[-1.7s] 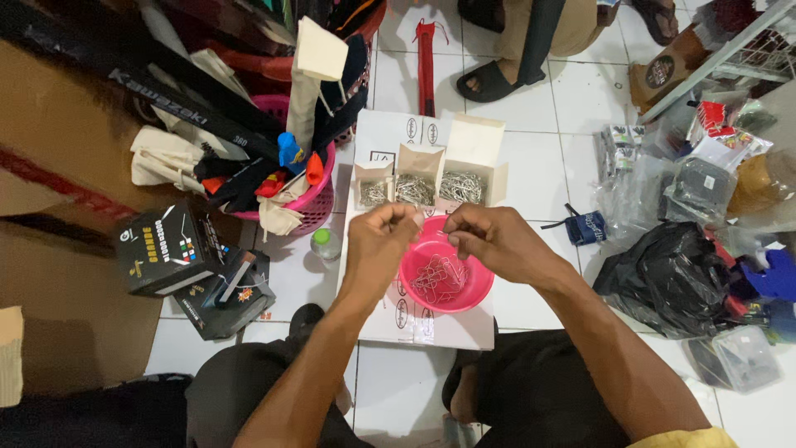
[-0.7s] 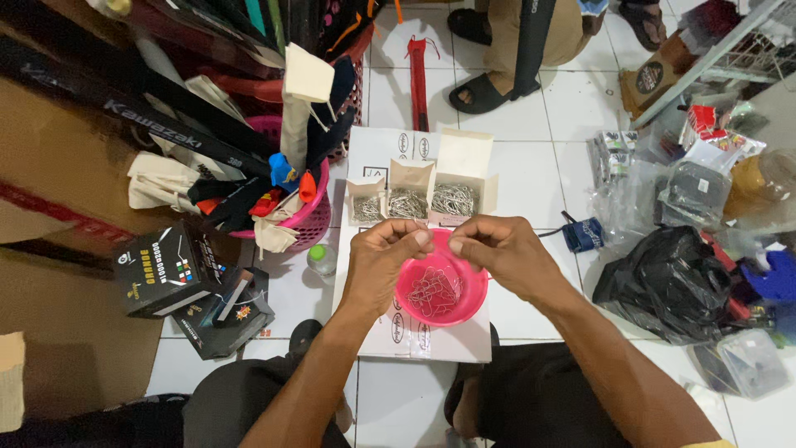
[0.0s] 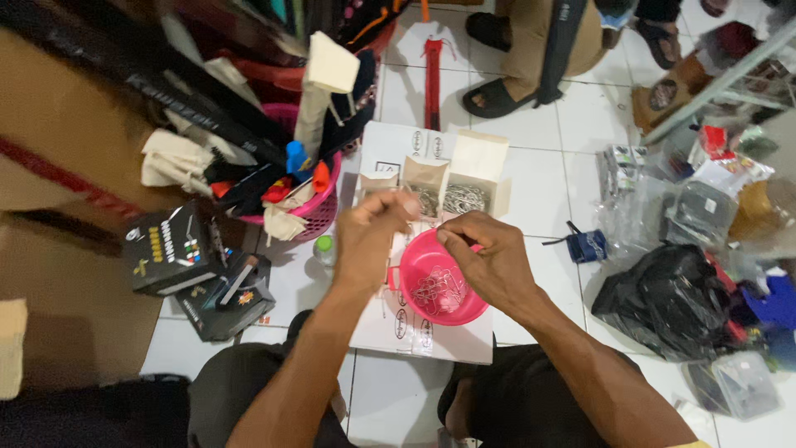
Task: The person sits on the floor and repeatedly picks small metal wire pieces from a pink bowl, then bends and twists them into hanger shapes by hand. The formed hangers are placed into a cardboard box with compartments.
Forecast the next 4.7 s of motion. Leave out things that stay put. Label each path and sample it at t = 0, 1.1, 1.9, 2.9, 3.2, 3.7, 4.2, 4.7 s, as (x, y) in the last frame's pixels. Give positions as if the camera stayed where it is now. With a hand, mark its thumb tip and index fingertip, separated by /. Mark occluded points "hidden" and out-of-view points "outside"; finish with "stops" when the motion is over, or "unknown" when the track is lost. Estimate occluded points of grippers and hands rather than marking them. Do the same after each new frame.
silver metal hook: (431, 222) (283, 151) (336, 163) (446, 264) (449, 262) (449, 259) (439, 234) (446, 235)
silver metal hook: hidden hidden hidden (463, 267) (462, 266) (459, 260) (446, 260) (451, 254)
left hand: (413, 201)/(412, 203) (300, 167)/(295, 166) (349, 181)/(345, 181) (448, 273)/(448, 269) (451, 271)/(450, 265) (452, 267)/(452, 265) (444, 246)/(442, 243) (449, 250)/(449, 243)
right hand: (439, 233)/(437, 238) (404, 220)/(406, 223) (446, 280)/(442, 278) (470, 261)/(459, 263) (466, 263)/(456, 259) (469, 259)/(457, 251) (454, 262)/(448, 253) (454, 258)/(451, 262)

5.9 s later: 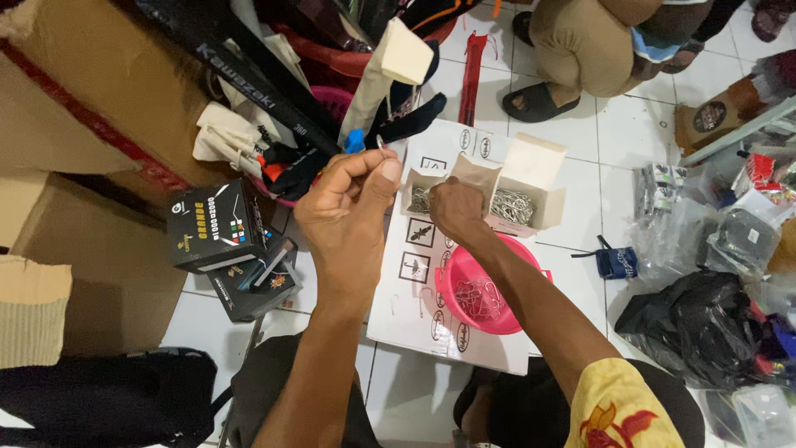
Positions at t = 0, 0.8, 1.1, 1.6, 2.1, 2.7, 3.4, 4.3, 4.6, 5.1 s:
silver metal hook: (381, 143) (401, 152) (437, 168) (481, 203) (502, 265) (505, 271) (498, 253) (493, 259) (511, 255) (509, 257)
silver metal hook: hidden hidden hidden (473, 294) (499, 293) (513, 290) (514, 269) (524, 265) (524, 264) (533, 263)
left hand: (397, 164)/(392, 161) (414, 174)/(409, 170) (446, 186)/(441, 185) (484, 216)/(483, 214) (498, 270)/(505, 265) (505, 280)/(508, 277) (498, 261)/(497, 259) (493, 266)/(493, 264) (517, 265)/(516, 261) (511, 271)/(508, 265)
right hand: (436, 203)/(437, 206) (479, 277)/(477, 282) (467, 288)/(463, 283) (488, 295)/(490, 301) (515, 291)/(504, 298) (521, 283)/(512, 297) (522, 271)/(518, 272) (539, 269)/(530, 264) (543, 269)/(534, 265) (547, 267)/(541, 265)

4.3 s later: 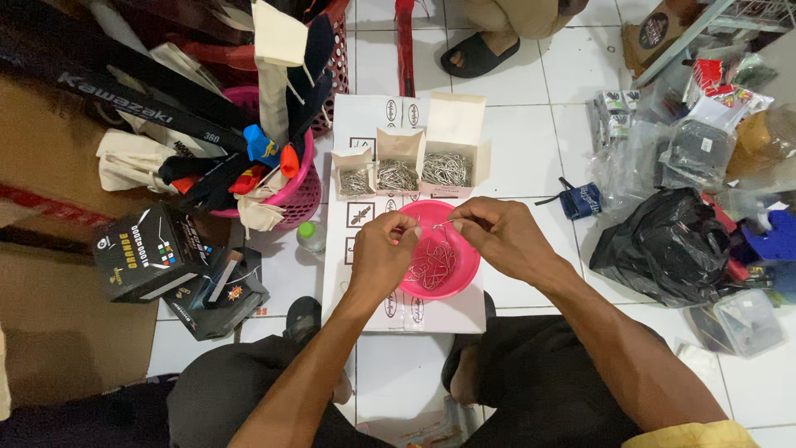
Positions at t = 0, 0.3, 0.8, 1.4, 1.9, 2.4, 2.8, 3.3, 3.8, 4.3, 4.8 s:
silver metal hook: (415, 225) (423, 217) (425, 220) (418, 210) (436, 222) (429, 219) (433, 224) (428, 217) (418, 207) (418, 211) (282, 148)
silver metal hook: (442, 225) (441, 224) (445, 221) (448, 213) (451, 207) (450, 223) (440, 221) (438, 238) (440, 224) (427, 225) hidden
left hand: (417, 232)/(418, 230) (430, 226)/(431, 223) (429, 234)/(427, 228) (426, 228)/(422, 225) (441, 234)/(441, 229) (435, 232)/(436, 226) (444, 236)/(442, 230) (431, 225)/(426, 220) (426, 221)/(422, 217) (422, 223)/(419, 217) (303, 162)/(299, 157)
right hand: (456, 225)/(448, 223) (459, 225)/(452, 223) (458, 222)/(455, 222) (461, 217)/(456, 216) (461, 207)/(457, 204) (462, 228)/(451, 220) (441, 218)/(438, 218) (443, 244)/(438, 252) (446, 225)/(443, 228) (432, 231)/(429, 232) (434, 195)/(432, 192)

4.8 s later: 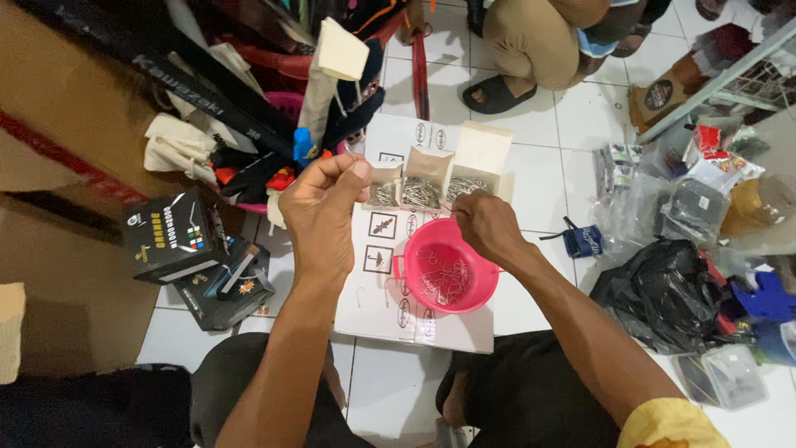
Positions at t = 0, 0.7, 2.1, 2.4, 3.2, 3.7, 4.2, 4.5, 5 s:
silver metal hook: (350, 151) (335, 142) hidden (453, 227) (443, 213) (303, 135) (287, 135) (312, 139) (354, 153)
silver metal hook: hidden hidden (458, 261) (466, 250) (448, 229) hidden hidden hidden hidden
left hand: (367, 166)/(361, 161) (353, 161)/(346, 160) (413, 202)/(410, 201) (455, 238)/(451, 234) (447, 219)/(441, 213) (321, 152)/(316, 152) (305, 152)/(301, 150) (326, 156)/(322, 151) (364, 172)/(361, 167)
right hand: (459, 216)/(457, 213) (427, 201)/(432, 201) (460, 258)/(455, 255) (472, 250)/(464, 243) (447, 237)/(448, 237) (401, 208)/(402, 211) (391, 197)/(397, 203) (453, 258)/(447, 254) (445, 280)/(448, 280)

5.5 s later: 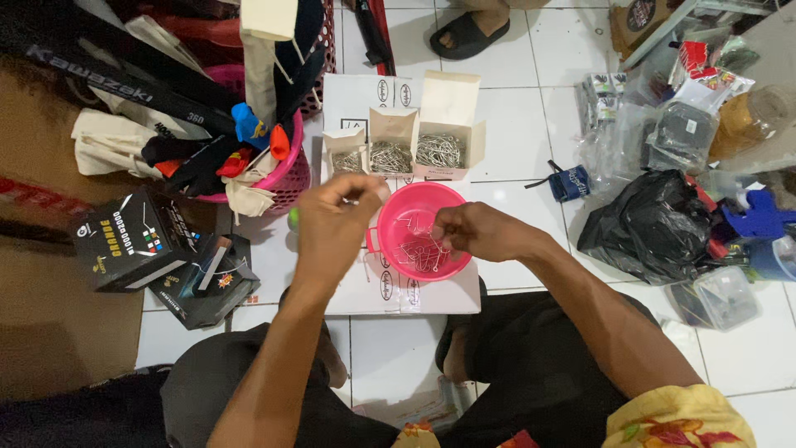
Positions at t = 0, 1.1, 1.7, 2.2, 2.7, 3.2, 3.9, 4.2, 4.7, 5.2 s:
silver metal hook: hidden (425, 214) (421, 214) (416, 201) (427, 208) (423, 195) (342, 153) (288, 125) (281, 127) (312, 139)
silver metal hook: (437, 244) (439, 219) (433, 222) (435, 225) (436, 219) (443, 212) (446, 176) hidden hidden hidden
left hand: (384, 190)/(384, 184) (428, 221)/(431, 218) (418, 215)/(423, 215) (412, 208)/(418, 209) (425, 218)/(429, 215) (429, 207)/(426, 201) (360, 155)/(361, 151) (303, 138)/(302, 142) (289, 139)/(288, 143) (319, 147)/(319, 155)
right hand: (447, 242)/(439, 241) (431, 227)/(424, 217) (445, 210)/(430, 210) (442, 226)/(436, 225) (444, 222)/(435, 218) (446, 214)/(441, 208) (448, 181)/(448, 178) (409, 165)/(406, 164) (408, 153)/(412, 148) (418, 197)/(424, 199)

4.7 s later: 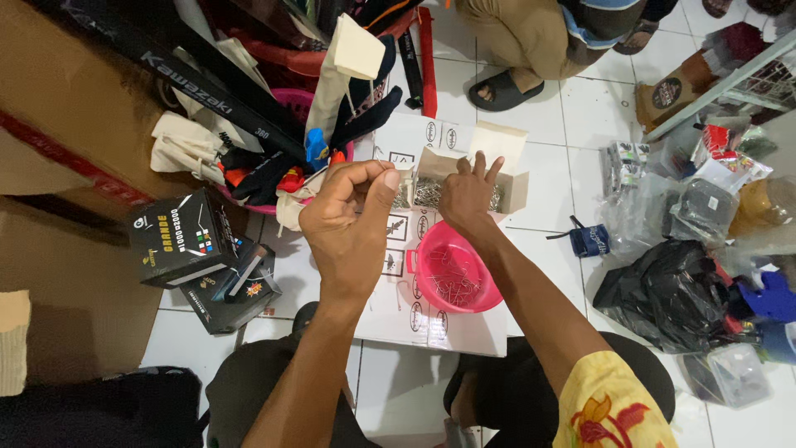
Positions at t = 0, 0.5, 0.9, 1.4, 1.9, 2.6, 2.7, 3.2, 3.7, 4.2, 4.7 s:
silver metal hook: (387, 162) (412, 175) (436, 187) (441, 188) (438, 192) (468, 258) (469, 260) (471, 256) stops
silver metal hook: hidden hidden hidden hidden hidden (474, 274) (479, 274) (485, 271) (479, 273) (485, 270) (490, 269)
left hand: (392, 173)/(389, 176) (417, 184)/(414, 190) (441, 195)/(440, 201) (444, 197)/(444, 202) (443, 202)/(442, 204) (466, 267)/(469, 263) (465, 267)/(468, 266) (470, 263)/(473, 260) stops
right hand: (450, 192)/(453, 188) (461, 235)/(465, 239) (460, 274)/(458, 278) (455, 278)/(455, 277) (454, 278)/(450, 275) (491, 277)/(478, 275) (495, 276)/(481, 275) (496, 275)/(489, 274) (491, 273)/(489, 279) (496, 275)/(489, 271) (499, 270)/(494, 272)

